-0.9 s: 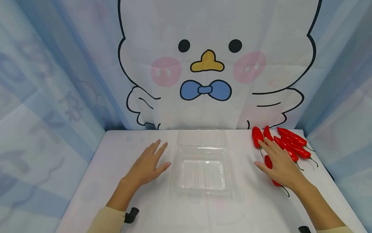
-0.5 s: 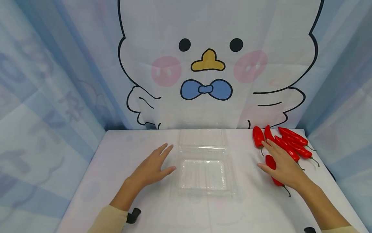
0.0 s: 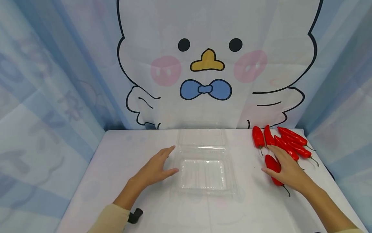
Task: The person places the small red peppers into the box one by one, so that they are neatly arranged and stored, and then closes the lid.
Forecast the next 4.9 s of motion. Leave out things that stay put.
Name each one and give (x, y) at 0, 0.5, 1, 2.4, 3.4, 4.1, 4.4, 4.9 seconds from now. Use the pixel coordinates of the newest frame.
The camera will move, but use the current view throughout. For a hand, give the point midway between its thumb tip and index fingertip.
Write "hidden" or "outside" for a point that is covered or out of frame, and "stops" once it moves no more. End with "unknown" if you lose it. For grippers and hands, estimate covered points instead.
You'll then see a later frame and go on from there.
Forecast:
slender red chili pepper: (274, 170) (274, 170) (274, 170) (273, 170) (271, 167) (273, 162) (273, 159) (269, 155)
right hand: (264, 159) (268, 163) (271, 165) (270, 171) (271, 170) (272, 165) (271, 163) (268, 157)

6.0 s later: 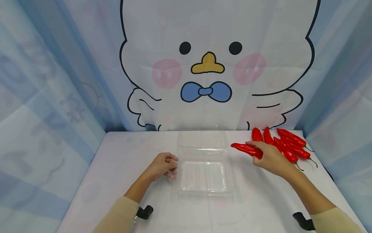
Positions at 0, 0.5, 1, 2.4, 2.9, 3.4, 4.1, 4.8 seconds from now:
slender red chili pepper: (248, 150) (240, 150) (230, 151) (211, 156) (206, 158) (202, 159) (201, 163) (199, 163)
right hand: (250, 153) (241, 153) (232, 153) (214, 156) (209, 159) (206, 160) (204, 163) (205, 164)

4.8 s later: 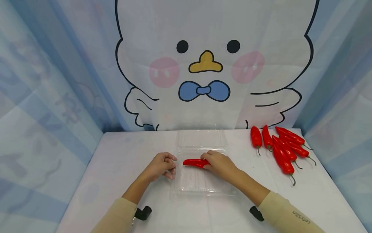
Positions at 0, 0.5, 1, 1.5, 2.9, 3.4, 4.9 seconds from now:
right hand: (203, 163) (204, 162) (204, 161) (204, 160) (215, 155) (228, 150) (281, 157)

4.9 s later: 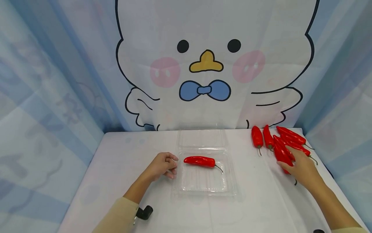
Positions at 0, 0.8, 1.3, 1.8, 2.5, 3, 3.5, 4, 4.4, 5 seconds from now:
large plump red chili pepper: (284, 161) (284, 160) (283, 160) (283, 160) (283, 160) (285, 159) (287, 157) (289, 153) (287, 149) (272, 146)
right hand: (282, 157) (285, 161) (285, 162) (285, 162) (285, 162) (287, 162) (290, 160) (289, 156) (285, 152) (272, 149)

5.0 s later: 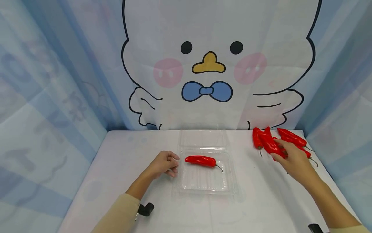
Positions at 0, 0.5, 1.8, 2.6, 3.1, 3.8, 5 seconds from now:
large plump red chili pepper: (272, 146) (259, 145) (226, 151) (212, 155) (204, 159) (201, 164) (200, 168)
right hand: (272, 150) (262, 150) (230, 153) (216, 157) (210, 161) (205, 165) (203, 169)

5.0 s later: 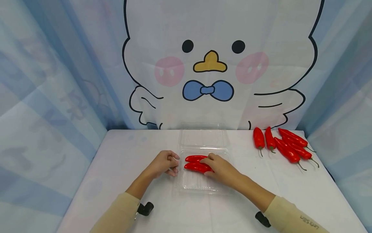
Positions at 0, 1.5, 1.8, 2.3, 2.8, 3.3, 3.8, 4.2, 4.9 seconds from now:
right hand: (203, 168) (205, 168) (206, 168) (206, 167) (214, 160) (230, 150) (245, 143) (251, 140) (252, 138)

